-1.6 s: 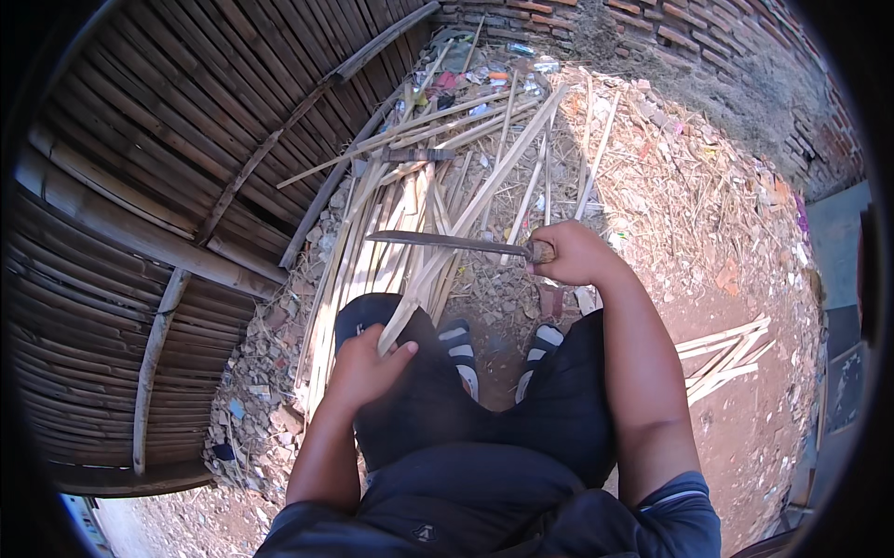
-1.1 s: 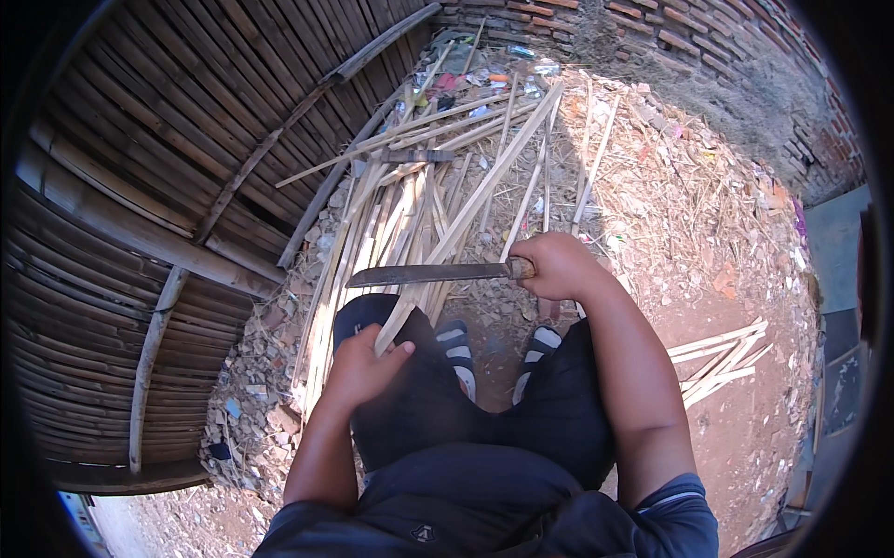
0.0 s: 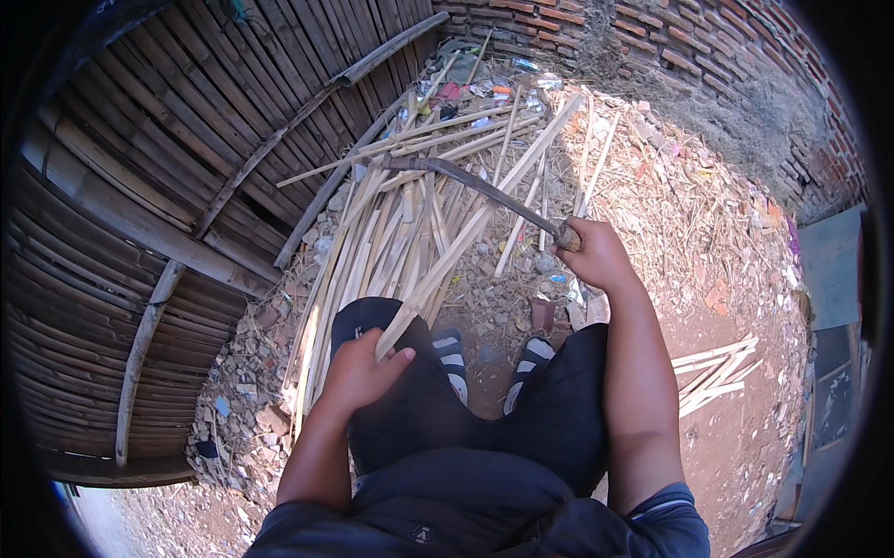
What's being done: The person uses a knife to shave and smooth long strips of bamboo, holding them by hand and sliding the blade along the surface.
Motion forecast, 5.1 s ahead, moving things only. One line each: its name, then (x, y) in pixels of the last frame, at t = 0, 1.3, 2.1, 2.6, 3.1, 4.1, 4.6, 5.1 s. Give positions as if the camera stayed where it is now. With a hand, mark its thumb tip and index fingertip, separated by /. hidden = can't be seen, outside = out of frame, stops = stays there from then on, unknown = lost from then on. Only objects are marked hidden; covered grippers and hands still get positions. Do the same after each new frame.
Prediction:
machete with wooden handle: (500, 195) (482, 206) (447, 279) (511, 184) (505, 186) (471, 233) (525, 180) (456, 256)
right hand: (556, 252)/(563, 235) (540, 256)/(549, 239) (534, 286)/(525, 266) (563, 243)/(568, 225) (559, 244)/(563, 227) (541, 268)/(545, 249) (566, 241)/(574, 224) (530, 276)/(535, 257)

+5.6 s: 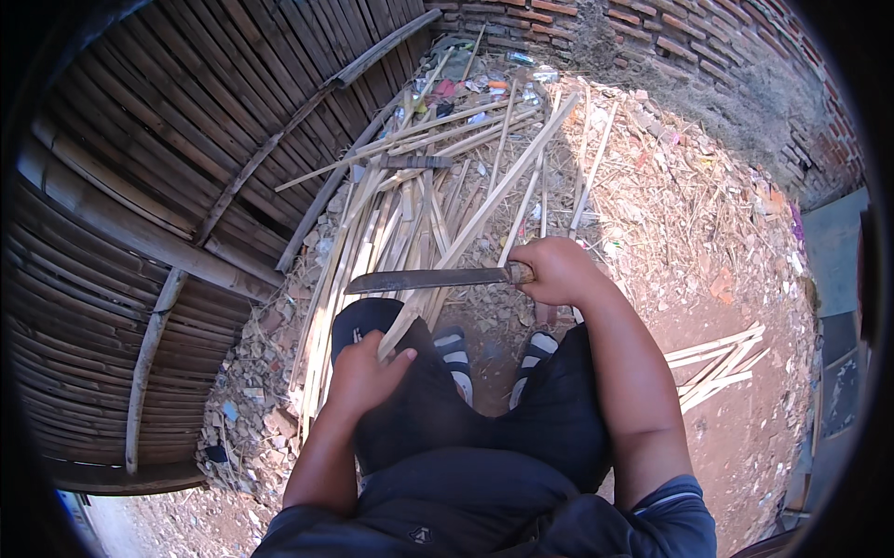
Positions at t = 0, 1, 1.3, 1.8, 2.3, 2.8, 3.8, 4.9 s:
machete with wooden handle: (443, 278) (504, 176) (470, 220) (534, 156) (464, 229) (442, 271) (528, 160) (460, 247)
right hand: (525, 283)/(518, 261) (552, 235)/(561, 220) (539, 256)/(541, 235) (567, 222)/(578, 210) (540, 257)/(541, 239) (527, 276)/(523, 256) (569, 226)/(577, 210) (546, 260)/(542, 242)

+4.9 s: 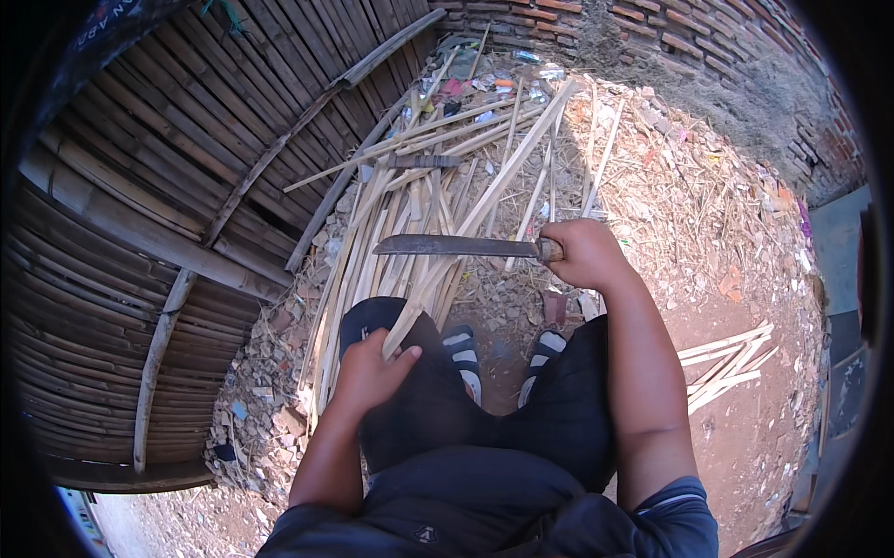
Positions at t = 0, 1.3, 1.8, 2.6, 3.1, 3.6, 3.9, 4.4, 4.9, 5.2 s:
machete with wooden handle: (468, 246) (448, 277) (469, 238) (449, 272) (463, 246) (496, 189) (444, 279) (453, 251) (500, 186) (441, 277)
right hand: (554, 259)/(550, 241) (526, 288)/(525, 261) (536, 273)/(541, 249) (530, 274)/(533, 256) (538, 268)/(540, 250) (554, 240)/(562, 226) (534, 277)/(523, 257) (537, 269)/(533, 249) (554, 239)/(563, 225) (531, 273)/(524, 257)

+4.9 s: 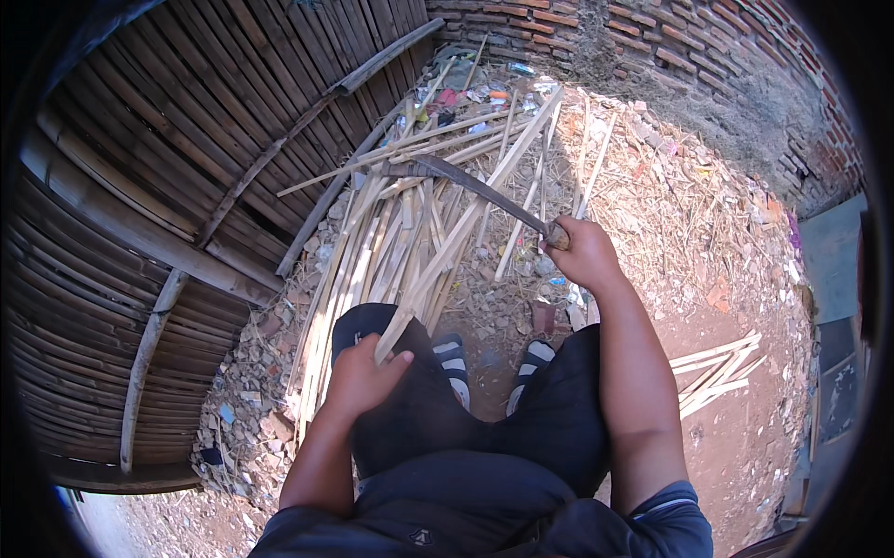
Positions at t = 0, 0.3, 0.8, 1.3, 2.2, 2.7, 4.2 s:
machete with wooden handle: (493, 197) (433, 285) (446, 256) (481, 199) (440, 281) (445, 268) (393, 282)
long pale bamboo strip: (472, 213) (467, 210) (466, 209) (472, 213) (469, 213) (468, 213) (417, 253)
left hand: (405, 356)/(385, 357) (403, 356)/(384, 358) (406, 356)/(383, 360) (407, 357)/(385, 357) (405, 358)/(383, 359) (407, 358)/(385, 358) (303, 405)/(284, 401)
right hand: (545, 250)/(554, 236) (521, 283)/(515, 266) (531, 271)/(531, 256) (547, 252)/(553, 237) (527, 279)/(523, 264) (536, 277)/(524, 255) (489, 271)/(492, 248)

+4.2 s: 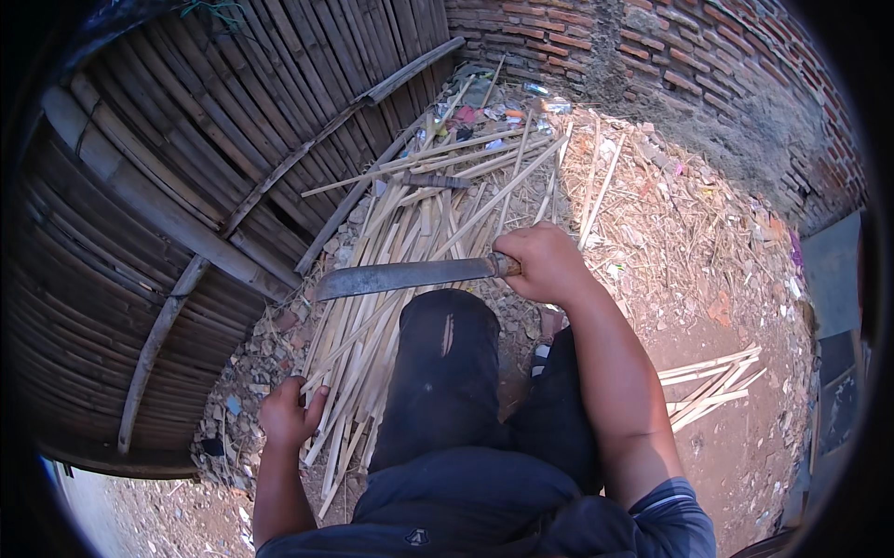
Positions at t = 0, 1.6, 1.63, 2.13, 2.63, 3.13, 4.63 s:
machete with wooden handle: (419, 273) (669, 175) (670, 175) (669, 176) (678, 178) (670, 180) (677, 197)
long pale bamboo strip: (436, 255) (570, 222) stops
long flat bamboo strip: hidden (446, 237) (446, 237) (445, 225) (423, 207) (409, 249) (245, 246)
dark banded knife sheath: (434, 180) (434, 180) (434, 180) (434, 180) (434, 180) (446, 193) (406, 247)
thin bamboo strip: (411, 159) (411, 159) (411, 159) (411, 159) (411, 159) (398, 190) (383, 261)
narrow bamboo slat: hidden hidden hidden hidden hidden (494, 184) (428, 238)
left hand: (320, 391)/(301, 385) (407, 305)/(398, 315) (413, 301)/(404, 310) (449, 278)/(434, 266) (412, 258)/(399, 255) (353, 323)/(342, 325) (195, 398)/(195, 415)
right hand: (507, 267)/(511, 246) (627, 203)/(634, 208) (628, 203)/(635, 208) (630, 215)/(637, 218) (636, 215)/(642, 219) (626, 213)/(632, 217) (640, 215)/(646, 218)

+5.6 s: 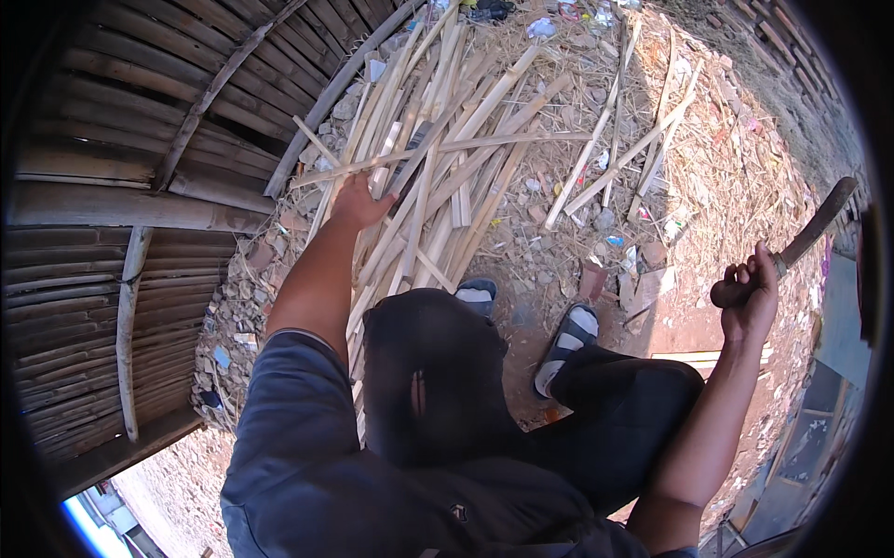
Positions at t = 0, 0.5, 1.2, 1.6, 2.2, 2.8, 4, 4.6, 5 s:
machete with wooden handle: (793, 251) (788, 237) (792, 241) (789, 238) (785, 239) (785, 237) (714, 242) (723, 227) (730, 217)
dark banded knife sheath: (411, 156) (411, 156) (410, 167) (418, 155) (365, 143) (327, 138) stops
thin bamboo strip: (384, 216) (384, 216) (363, 201) hidden hidden hidden hidden hidden hidden
narrow bamboo slat: (440, 146) (429, 164) (458, 149) hidden hidden hidden hidden hidden hidden
left hand: (394, 195)/(362, 176) (409, 203)/(380, 201) (387, 208)/(369, 203) (418, 182)/(410, 172) (361, 183)/(342, 160) (442, 288)/(388, 250) (346, 268)/(345, 269) (365, 227)/(350, 236) (367, 224)/(350, 237)
right hand: (760, 245)/(760, 251) (753, 236)/(754, 244) (759, 237)/(757, 252) (756, 234)/(754, 244) (756, 234)/(757, 247) (753, 230)/(758, 242) (712, 208)/(707, 210) (708, 222)/(702, 199) (715, 221)/(709, 202)

